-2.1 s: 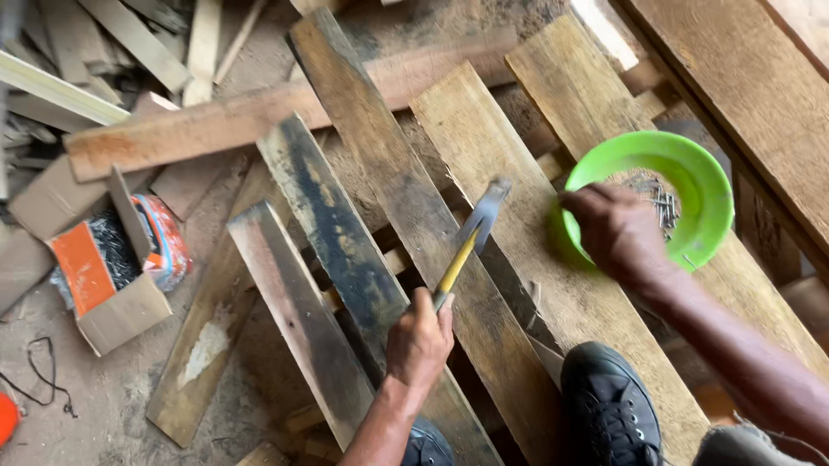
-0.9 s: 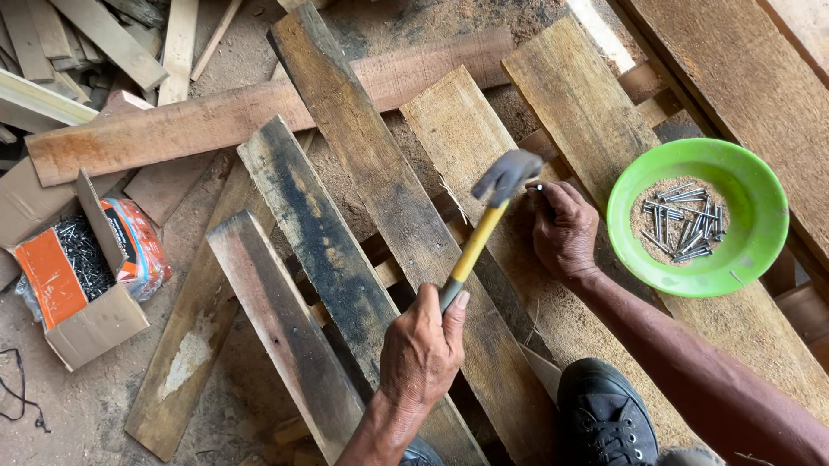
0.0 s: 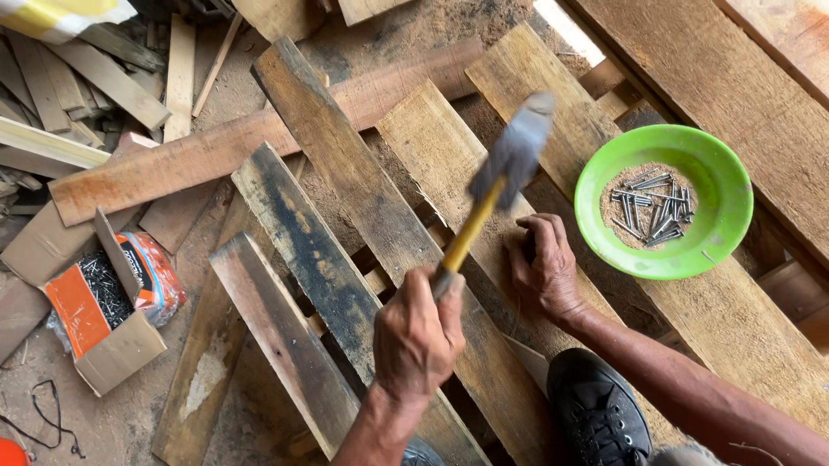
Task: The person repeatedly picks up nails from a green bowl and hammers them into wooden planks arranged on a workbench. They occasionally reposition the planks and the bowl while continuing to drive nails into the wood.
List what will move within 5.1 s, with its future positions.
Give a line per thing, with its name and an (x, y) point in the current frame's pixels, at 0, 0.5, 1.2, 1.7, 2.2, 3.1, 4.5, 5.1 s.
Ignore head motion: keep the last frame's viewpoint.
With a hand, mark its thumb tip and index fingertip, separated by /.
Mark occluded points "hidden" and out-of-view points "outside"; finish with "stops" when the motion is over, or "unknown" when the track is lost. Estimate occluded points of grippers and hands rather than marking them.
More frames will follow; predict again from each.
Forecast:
yellow-handled claw hammer: (482, 211) (470, 215) (475, 223) (478, 253) (452, 253) (444, 240) (476, 265) (582, 249)
green bowl of nails: (663, 201) (663, 201) (663, 201) (663, 201) (663, 201) hidden (726, 110) (777, 79)
left hand: (459, 284)/(444, 285) (462, 290)/(446, 285) (460, 288)/(442, 295) (469, 297)/(453, 305) (440, 305)/(431, 309) (433, 291)/(439, 294) (488, 301)/(468, 323) (582, 285)/(554, 301)
right hand: (511, 242)/(521, 222) (511, 242)/(523, 231) (509, 243)/(520, 235) (510, 250)/(518, 236) (493, 289)/(510, 279) (611, 233)/(620, 231) (796, 93)/(807, 98) (763, 79)/(770, 89)

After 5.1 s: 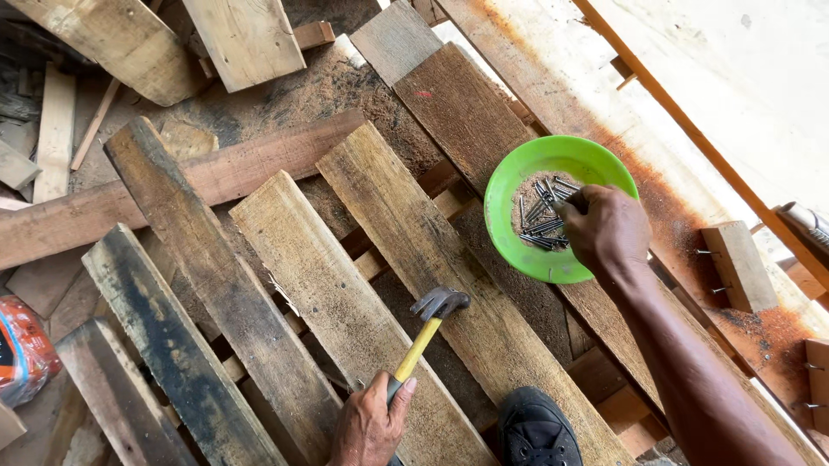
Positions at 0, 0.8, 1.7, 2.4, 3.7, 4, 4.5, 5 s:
yellow-handled claw hammer: (420, 344) (425, 350) (362, 345) (344, 308) (347, 286) (336, 366) (356, 322) (356, 284)
steel nail: hidden hidden (449, 246) (397, 240) hidden hidden hidden hidden
left hand: (413, 383)/(392, 397) (416, 390)/(397, 403) (359, 383)/(356, 397) (341, 349)/(334, 361) (331, 335)/(326, 336) (334, 377)/(328, 379) (339, 346)/(334, 377) (341, 328)/(337, 327)
right hand: (555, 201)/(564, 208) (551, 201)/(560, 206) (462, 238)/(457, 234) (395, 245)/(395, 240) (439, 287)/(430, 275) (450, 278)/(442, 280) (457, 273)/(462, 283) (469, 256)/(471, 271)

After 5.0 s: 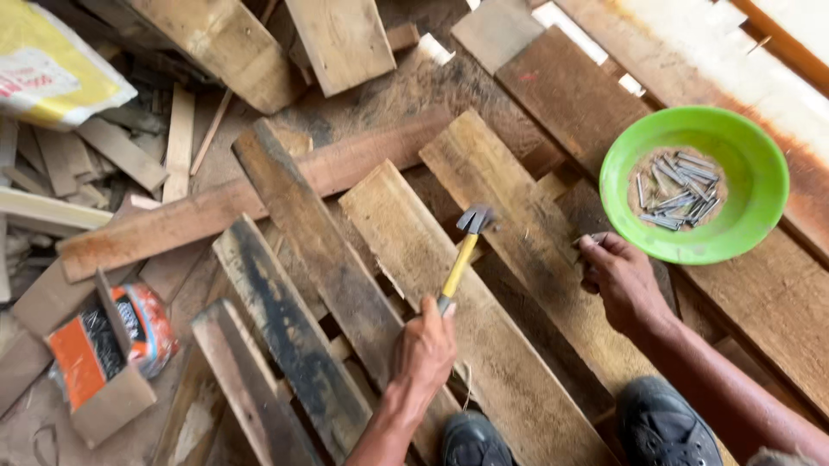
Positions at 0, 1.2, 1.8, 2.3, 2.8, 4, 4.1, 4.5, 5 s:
yellow-handled claw hammer: (460, 263) (472, 238) (520, 244) (515, 242) (492, 236) (485, 250) (480, 273) (550, 362) (551, 364)
green bowl of nails: (693, 185) (693, 185) (693, 185) (693, 185) (693, 185) (690, 176) (683, 172) (545, 207) (453, 274)
steel nail: (578, 242) (533, 190) (531, 189) hidden hidden hidden (525, 196) stops
left hand: (448, 306)/(441, 306) (468, 287)/(452, 301) (499, 287)/(480, 290) (494, 290)/(483, 294) (480, 282)/(471, 290) (474, 297)/(463, 304) (467, 318)/(454, 324) (514, 376)/(490, 362) (522, 383)/(491, 369)
right hand: (578, 233)/(581, 248) (531, 197)/(530, 188) (535, 207)/(538, 201) (556, 256)/(564, 254) (556, 254)/(560, 250) (698, 221)/(689, 251) (682, 221)/(687, 246) (574, 249)/(585, 266) (550, 251)/(588, 224)

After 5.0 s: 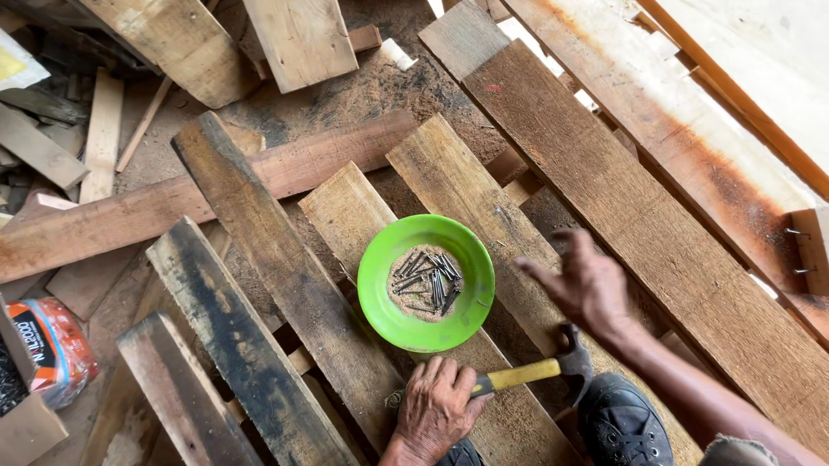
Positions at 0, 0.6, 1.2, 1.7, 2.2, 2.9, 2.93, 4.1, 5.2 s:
green bowl of nails: (426, 282) (426, 282) (426, 282) (426, 282) (426, 282) (426, 282) (426, 282) (426, 282) (449, 185)
long brown wooden plank: (654, 239) (654, 239) (769, 371) (768, 425) (751, 330) (407, 174) (401, 174) (332, 150) (332, 150)
left hand: (494, 396)/(464, 382) (527, 298)/(513, 278) (745, 358)/(823, 339) (691, 371)/(799, 350) (654, 285)/outside (265, 299)/(271, 212) (249, 300)/(254, 213) (340, 249)/(324, 241) (415, 235)/(416, 242)
right hand: (522, 265)/(556, 240) (682, 269)/(657, 267) (799, 428)/(792, 430) outside outside (489, 168)/(485, 184) (464, 168)/(461, 183) (485, 305)/(477, 305) (589, 182)/(580, 177)

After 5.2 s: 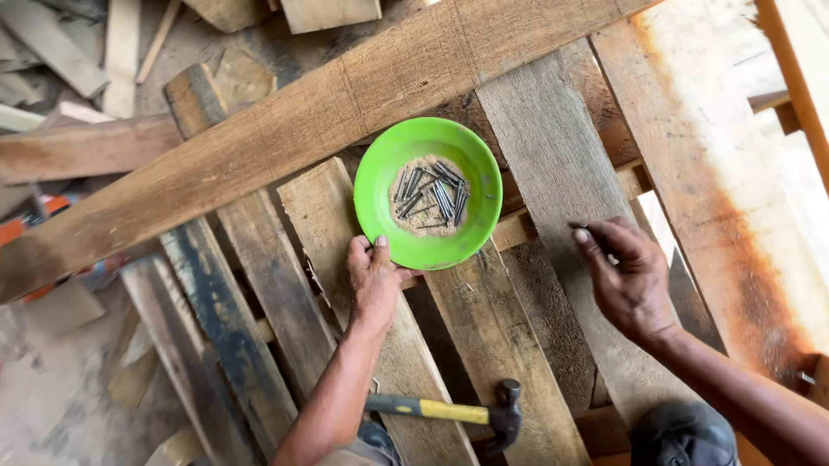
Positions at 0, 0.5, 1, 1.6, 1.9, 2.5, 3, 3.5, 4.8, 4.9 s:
yellow-handled claw hammer: (447, 410) (450, 413) (443, 410) (496, 288) (519, 273) (543, 283) (532, 271) (522, 265) (519, 255) (523, 257)
steel nail: (576, 225) (584, 234) (594, 210) (571, 211) (570, 210) (563, 213) hidden hidden hidden hidden
left hand: (381, 237)/(384, 242) (443, 409)/(427, 381) (444, 425)/(413, 398) (502, 391)/(491, 358) (514, 355)/(502, 347) (526, 358)/(511, 349) (516, 345)/(506, 333) (513, 339)/(499, 329) (516, 323)/(495, 308) (514, 330)/(496, 314)
right hand: (576, 237)/(571, 226) (588, 241)/(578, 225) (589, 214)/(584, 208) (566, 213)/(563, 210) (565, 216)/(565, 214) (563, 226)/(564, 211) (562, 268)/(604, 241) (561, 268)/(599, 244) stops

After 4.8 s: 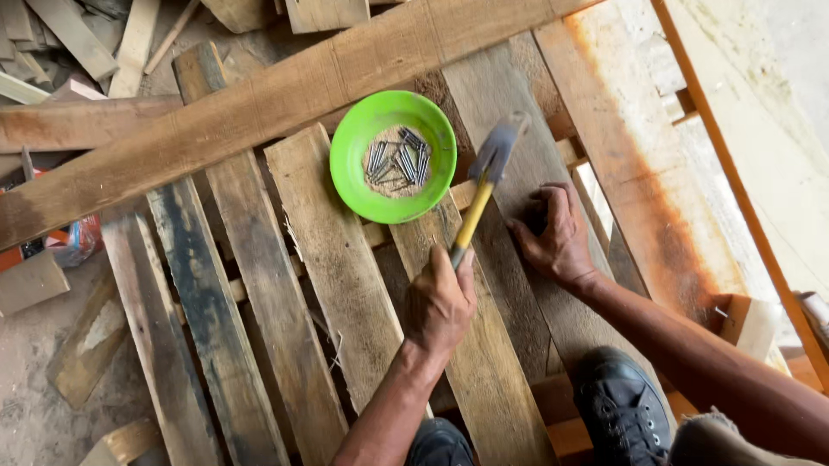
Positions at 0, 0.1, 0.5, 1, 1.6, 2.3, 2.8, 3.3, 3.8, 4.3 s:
yellow-handled claw hammer: (474, 215) (478, 219) (471, 224) (351, 273) (352, 278) (356, 278) (356, 275) (360, 274) stops
green bowl of nails: (392, 157) (392, 157) (392, 157) (398, 193) (395, 204) stops
left hand: (466, 260)/(451, 255) (466, 270)/(453, 263) (455, 278)/(449, 277) (366, 320)/(369, 329) (366, 322)/(370, 335) (366, 320)/(371, 333) (368, 317)/(371, 334) (372, 316)/(372, 335) stops
right hand: (508, 223)/(536, 199) (509, 226)/(537, 202) (525, 184)/(533, 183) (450, 204)/(452, 211) (422, 206)/(431, 180) (406, 203)/(403, 185) (426, 202)/(421, 183) (407, 214)/(424, 194) (416, 211)/(431, 196) (421, 204)/(435, 201)

